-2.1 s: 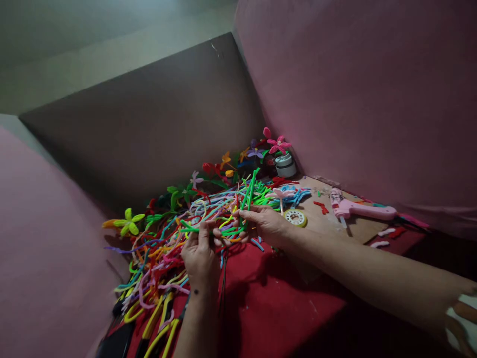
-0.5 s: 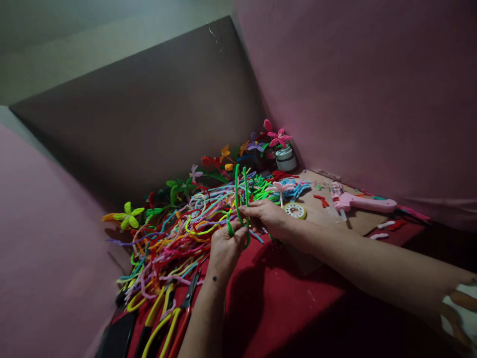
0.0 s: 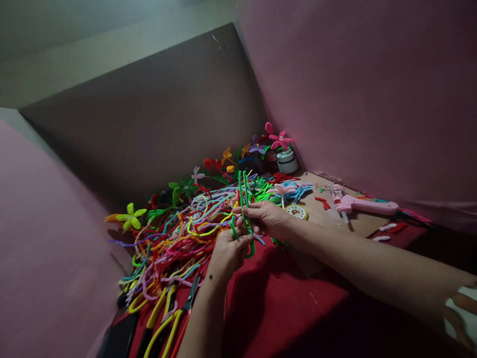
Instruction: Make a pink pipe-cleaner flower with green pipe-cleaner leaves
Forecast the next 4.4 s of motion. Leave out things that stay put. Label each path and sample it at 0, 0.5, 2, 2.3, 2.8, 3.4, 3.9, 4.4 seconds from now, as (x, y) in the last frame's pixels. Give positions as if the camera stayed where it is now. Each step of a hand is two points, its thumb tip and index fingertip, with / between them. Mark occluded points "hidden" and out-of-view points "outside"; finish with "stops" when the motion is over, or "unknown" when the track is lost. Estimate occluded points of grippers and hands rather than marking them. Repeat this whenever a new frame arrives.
green pipe-cleaner leaf with thin wire: (246, 219) (248, 220) (205, 296) (221, 279) (221, 227) (229, 232) (234, 224) (235, 226)
left hand: (254, 235)/(247, 244) (244, 229)/(242, 234) (96, 252)/(92, 261) (171, 236)/(178, 239) (213, 214)/(218, 211) (223, 221)/(224, 225) (225, 219)/(222, 225) (233, 227)/(233, 220)
right hand: (240, 210)/(232, 210) (248, 195)/(243, 202) (304, 212)/(287, 215) (228, 288)/(220, 308) (221, 232)/(229, 240) (231, 234)/(234, 238) (238, 225)/(239, 229) (241, 231)/(241, 228)

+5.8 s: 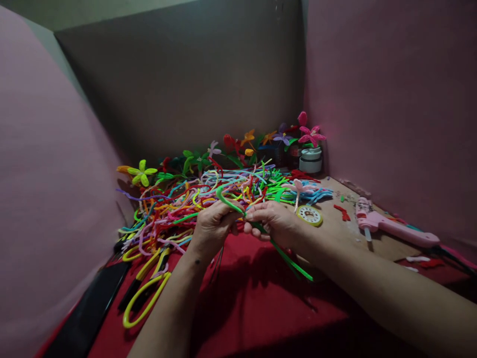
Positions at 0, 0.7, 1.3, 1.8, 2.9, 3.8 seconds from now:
left hand: (242, 214)/(247, 213) (241, 220)/(240, 228) (242, 222)/(234, 230) (238, 215)/(239, 212) (241, 211)/(241, 214) (241, 203)/(239, 212)
right hand: (249, 219)/(248, 220) (249, 224)/(248, 229) (245, 225)/(244, 230) (247, 218)/(248, 220) (246, 217)/(244, 224) (243, 216)/(247, 226)

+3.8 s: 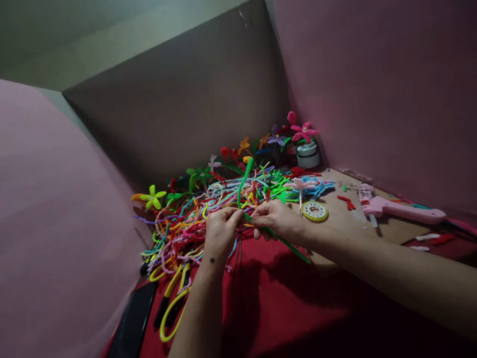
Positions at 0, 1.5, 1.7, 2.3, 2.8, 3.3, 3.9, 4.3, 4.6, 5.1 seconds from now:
green pipe-cleaner leaf with thin wire: (249, 217) (270, 238) (274, 236) (260, 237) (269, 243) (272, 249) (263, 243) (261, 240) stops
left hand: (246, 212)/(246, 220) (243, 215)/(247, 219) (244, 215)/(246, 218) (244, 200)/(242, 205) (249, 209)/(249, 209) (253, 215)/(250, 221) (244, 216)/(242, 221) (244, 214)/(242, 220) (251, 219)/(244, 228) (253, 218)/(247, 228)
right hand: (250, 223)/(255, 232) (248, 222)/(249, 228) (247, 219)/(249, 225) (241, 215)/(241, 221) (251, 223)/(250, 226) (254, 234)/(252, 238) (259, 247)/(248, 245) (261, 249)/(251, 246) (260, 246)/(245, 241) (262, 247)/(246, 238)

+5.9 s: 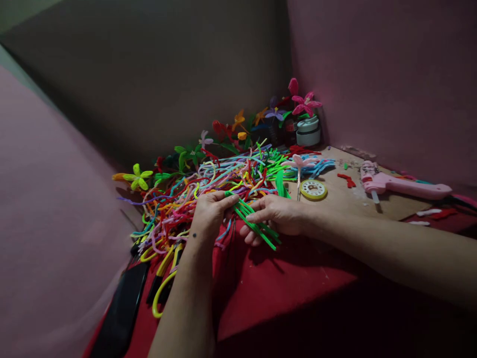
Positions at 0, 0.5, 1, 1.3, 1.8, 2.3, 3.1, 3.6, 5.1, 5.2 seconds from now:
green pipe-cleaner leaf with thin wire: (252, 219) (250, 218) (249, 218) (258, 219) (262, 225) (263, 222) (267, 222) (262, 224) (253, 217) (255, 220)
left hand: (240, 196)/(237, 207) (236, 196)/(232, 205) (237, 195)/(229, 206) (245, 197)/(237, 211) (248, 196)/(238, 208) (244, 194)/(238, 202) (249, 196)/(250, 199) (248, 195)/(244, 209) (239, 191)/(234, 201) (235, 189)/(231, 201)
right hand: (249, 223)/(243, 225) (249, 227)/(248, 231) (250, 230)/(245, 231) (247, 217)/(252, 224) (249, 219)/(247, 226) (248, 217)/(246, 223) (247, 214)/(246, 222) stops

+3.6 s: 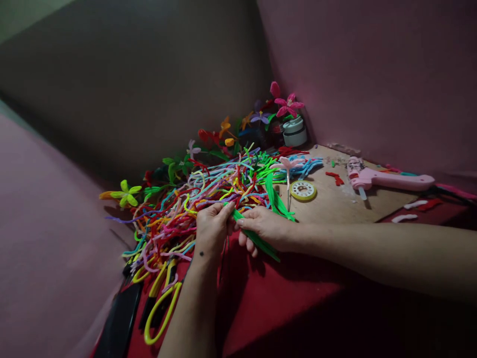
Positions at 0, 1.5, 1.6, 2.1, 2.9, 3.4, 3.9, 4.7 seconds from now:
green pipe-cleaner leaf with thin wire: (253, 233) (243, 226) (246, 229) (239, 222) (231, 218) (237, 211) (234, 214) (236, 226)
left hand: (237, 203)/(234, 218) (226, 201)/(223, 211) (222, 200)/(220, 211) (214, 198)/(218, 210) (225, 201)/(226, 211) (239, 207)/(244, 211) (229, 204)/(225, 212) (219, 200)/(216, 212)
right hand: (238, 223)/(239, 234) (235, 223)/(237, 234) (234, 224)/(237, 235) (236, 223)/(238, 234) (232, 227)/(235, 238) (237, 220)/(239, 231) (236, 224)/(239, 234) (232, 234)/(231, 239)

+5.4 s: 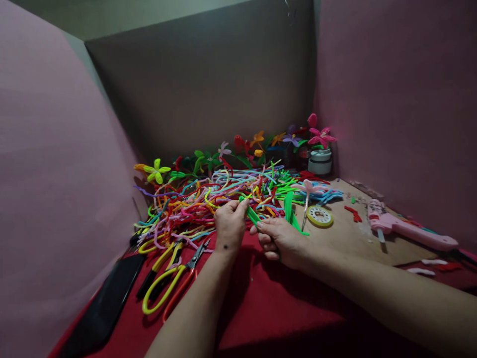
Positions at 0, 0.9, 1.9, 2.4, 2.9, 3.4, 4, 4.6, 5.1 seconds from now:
green pipe-cleaner leaf with thin wire: (256, 221) (257, 220) (259, 216) (260, 226) (260, 220) (260, 220) (255, 215) (261, 231) (267, 225)
left hand: (249, 200)/(243, 217) (251, 202)/(244, 207) (262, 208)/(255, 220) (253, 202)/(244, 213) (258, 208)/(250, 216) (265, 215)/(253, 227) (245, 198)/(240, 199) (260, 234)/(261, 242) (255, 226)/(257, 234)
right hand: (255, 223)/(253, 231) (256, 224)/(257, 233) (257, 222)/(257, 231) (254, 229)/(251, 236) (257, 226)/(255, 233) (257, 226)/(254, 233) (258, 225)/(257, 231) (264, 237)/(266, 244) (260, 219)/(265, 234)

